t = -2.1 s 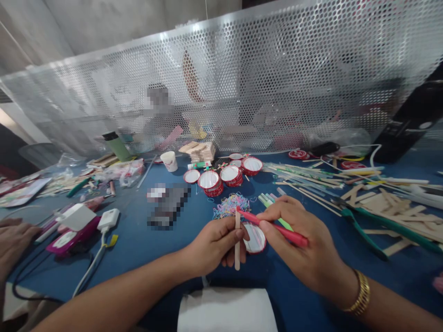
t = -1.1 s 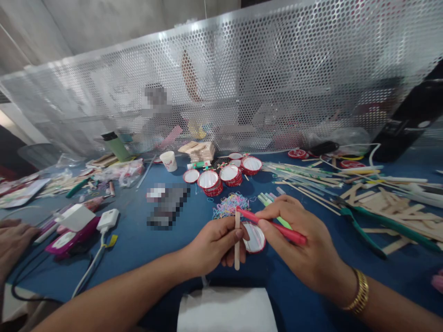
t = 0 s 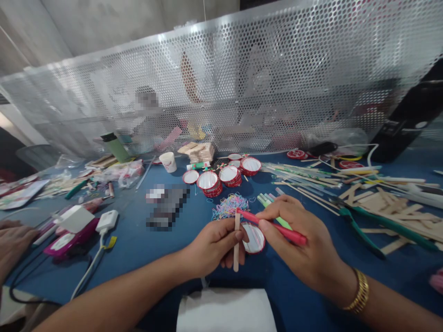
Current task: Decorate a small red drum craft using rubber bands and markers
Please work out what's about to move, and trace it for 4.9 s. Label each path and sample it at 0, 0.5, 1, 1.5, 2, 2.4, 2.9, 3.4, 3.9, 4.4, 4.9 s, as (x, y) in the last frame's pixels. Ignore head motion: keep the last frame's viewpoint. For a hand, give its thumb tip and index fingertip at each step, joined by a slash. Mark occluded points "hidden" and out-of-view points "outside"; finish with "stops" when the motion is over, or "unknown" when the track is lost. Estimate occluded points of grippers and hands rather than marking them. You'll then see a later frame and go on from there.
wooden popsicle stick with red tip: (237, 241) (236, 239) (236, 239) (236, 239) (236, 238) (235, 237) (235, 237) (236, 238) (229, 226) stops
red marker pen: (274, 228) (273, 226) (274, 228) (274, 227) (275, 226) (275, 228) (275, 228) (281, 214) (265, 229) (255, 246) (260, 245)
left hand: (248, 229)/(247, 241) (247, 227)/(245, 238) (246, 227)/(246, 238) (246, 226)/(246, 237) (246, 226)/(245, 237) (246, 226)/(245, 237) (245, 226)/(245, 237) (246, 226)/(244, 241) (234, 217)/(237, 233) (234, 218)/(236, 231) (236, 226)/(238, 233)
right hand: (264, 221)/(261, 224) (265, 222)/(261, 225) (265, 223)/(262, 226) (266, 220)/(262, 224) (267, 222)/(263, 225) (266, 222)/(262, 225) (265, 223)/(260, 225) (268, 223)/(257, 213) (240, 249)/(243, 236) (243, 250)/(234, 251) (238, 250)/(237, 248)

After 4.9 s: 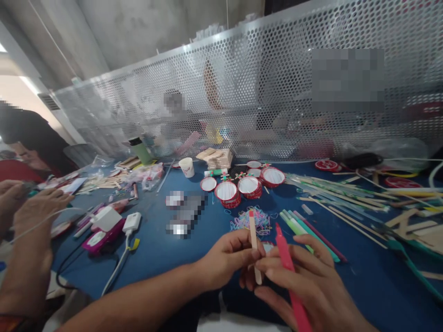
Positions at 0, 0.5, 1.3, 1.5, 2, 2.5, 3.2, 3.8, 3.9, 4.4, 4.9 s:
wooden popsicle stick with red tip: (255, 247) (256, 252) (258, 252) (256, 253) (261, 264) (268, 269) stops
red marker pen: (291, 279) (287, 279) (307, 250) (307, 253) (306, 255) (318, 255) (311, 257) (306, 256) (306, 256) (309, 261) (306, 260)
left hand: (262, 251)/(262, 255) (264, 257)/(264, 261) (270, 254)/(266, 256) (273, 260)/(263, 255) (271, 253)/(270, 266) (274, 252)/(276, 272) (274, 255)/(273, 278) (274, 255)/(273, 277) (273, 255)/(273, 277) (275, 255)/(273, 275) (274, 255)/(274, 274)
right hand: (265, 279)/(265, 279) (271, 291)/(262, 290) (296, 251)/(283, 234) (292, 249)/(286, 237) (291, 253)/(287, 243) (299, 245)/(301, 245) (293, 247)/(299, 251) (290, 247)/(295, 252) (291, 248)/(296, 253) (291, 252)/(299, 259) (290, 252)/(296, 260)

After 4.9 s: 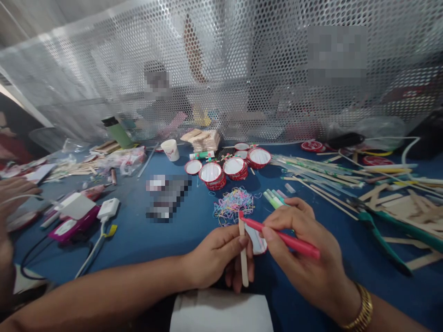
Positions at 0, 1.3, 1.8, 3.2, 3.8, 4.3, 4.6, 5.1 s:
right hand: (266, 231)/(272, 238) (268, 230)/(273, 237) (268, 228)/(273, 235) (271, 226)/(274, 235) stops

